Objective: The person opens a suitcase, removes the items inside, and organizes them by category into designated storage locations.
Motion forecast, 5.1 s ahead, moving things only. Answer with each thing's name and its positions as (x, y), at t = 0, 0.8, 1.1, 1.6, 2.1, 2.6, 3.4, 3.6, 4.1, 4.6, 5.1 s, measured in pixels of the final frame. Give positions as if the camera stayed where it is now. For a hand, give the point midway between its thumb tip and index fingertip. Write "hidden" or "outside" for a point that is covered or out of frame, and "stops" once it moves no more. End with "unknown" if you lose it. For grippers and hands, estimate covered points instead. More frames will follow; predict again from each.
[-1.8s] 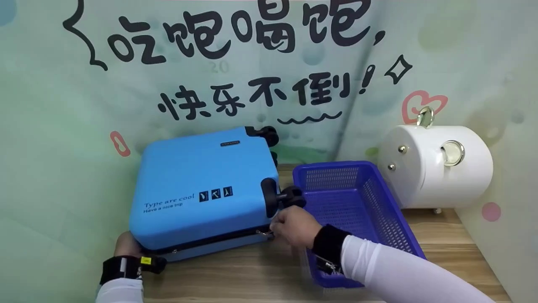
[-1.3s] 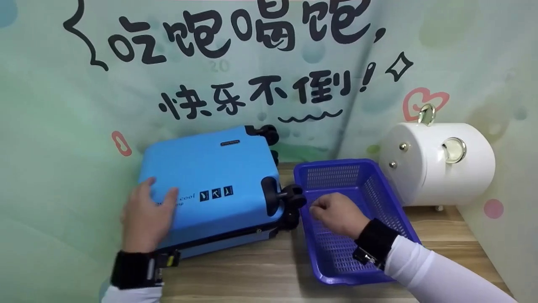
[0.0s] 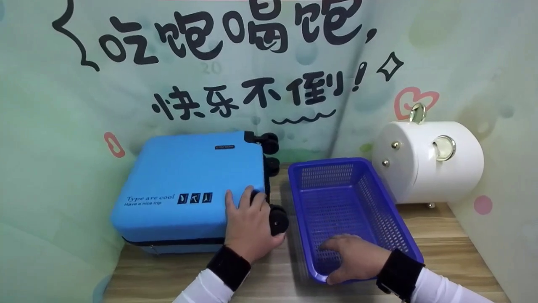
light blue wheeled suitcase: (195, 189) (187, 193) (184, 193) (187, 194) (202, 193) (206, 197) (206, 197) (209, 197) (216, 199) (216, 197) (207, 180)
dark blue plastic basket: (349, 215) (351, 199) stops
left hand: (274, 213) (225, 247) (207, 229) (192, 213) (179, 211) (224, 217) (268, 205) (268, 213) (267, 228) (266, 214) (216, 173)
right hand: (322, 259) (319, 241) (316, 237) (318, 223) (324, 218) (332, 220) (330, 222) (326, 221) (318, 220) (318, 221) (317, 225)

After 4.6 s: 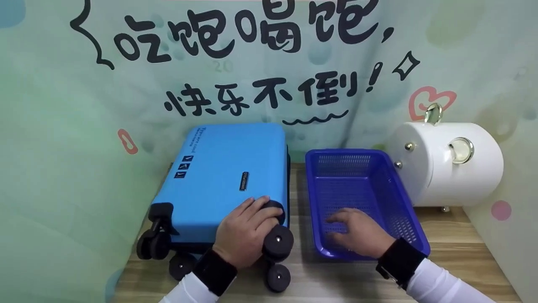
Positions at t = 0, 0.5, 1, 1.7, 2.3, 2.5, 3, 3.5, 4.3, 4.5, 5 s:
light blue wheeled suitcase: (224, 197) (216, 182) (201, 177) (185, 173) (181, 172) (180, 172) (175, 171) stops
left hand: (273, 216) (224, 176) (145, 148) (66, 145) (44, 156) (38, 163) (41, 169) (58, 165) (198, 172) (201, 178) (202, 190)
right hand: (326, 224) (325, 228) (322, 232) (319, 242) (319, 242) (319, 243) (317, 243) (304, 225) (275, 184) (270, 186) (266, 185)

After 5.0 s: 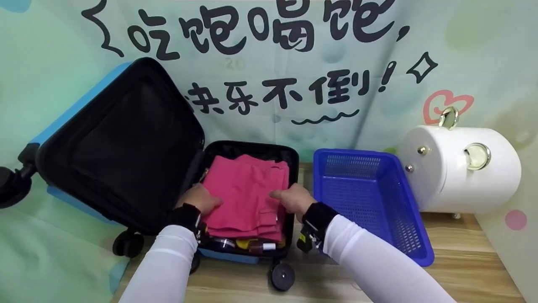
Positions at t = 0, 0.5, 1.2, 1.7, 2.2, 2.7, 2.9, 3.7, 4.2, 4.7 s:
folded pink shorts: (246, 196) (245, 194) (260, 167) (330, 163) (364, 182) (368, 197) (366, 206) (365, 206) (358, 201) (358, 201)
folded grey and yellow camouflage shorts: (243, 243) (243, 243) (243, 243) (243, 243) (243, 243) (243, 243) (243, 243) (243, 243) (243, 243) (245, 201)
left hand: (210, 190) (212, 182) (228, 155) (290, 153) (326, 172) (330, 181) (333, 186) (330, 186) (233, 168) (201, 182)
right hand: (275, 186) (263, 190) (289, 160) (357, 156) (388, 174) (388, 185) (390, 190) (388, 203) (333, 188) (280, 198)

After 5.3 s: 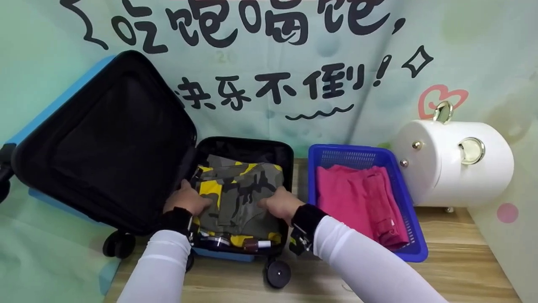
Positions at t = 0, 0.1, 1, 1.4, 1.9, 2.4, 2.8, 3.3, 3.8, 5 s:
folded grey and yellow camouflage shorts: (239, 199) (238, 199) (237, 197) (237, 196) (239, 187) (243, 170) (257, 156) (309, 155) (353, 173) (365, 201)
left hand: (195, 183) (194, 184) (195, 180) (202, 181) (200, 175) (201, 157) (218, 146) (266, 141) (310, 157) (323, 179)
right hand: (268, 190) (265, 193) (256, 193) (256, 188) (262, 181) (270, 162) (289, 150) (341, 145) (382, 162) (395, 179)

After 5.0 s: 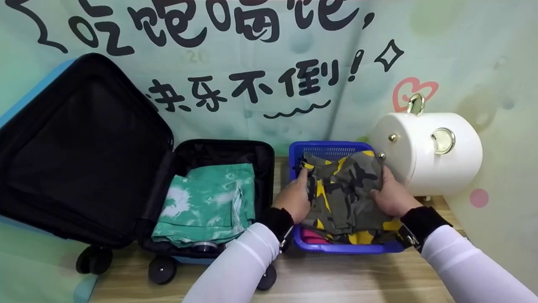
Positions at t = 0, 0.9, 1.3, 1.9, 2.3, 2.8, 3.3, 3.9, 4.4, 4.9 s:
folded grey and yellow camouflage shorts: (345, 197) (342, 198) (342, 199) (334, 202) stops
left hand: (304, 177) (307, 198) (304, 196) (225, 164) (182, 176) (175, 188) (180, 196) (181, 206) (181, 206) (184, 201)
right hand: (374, 173) (366, 184) (365, 182) (317, 172) (268, 173) (244, 182) (233, 198) (229, 201) (230, 206) unknown

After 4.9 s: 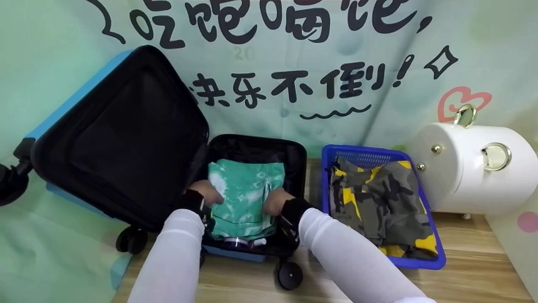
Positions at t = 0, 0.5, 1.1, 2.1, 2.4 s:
folded green tie-dye shorts: (245, 199) (246, 196) (252, 187) (313, 161) (351, 167)
left hand: (216, 193) (214, 182) (220, 171) (280, 144) (317, 149)

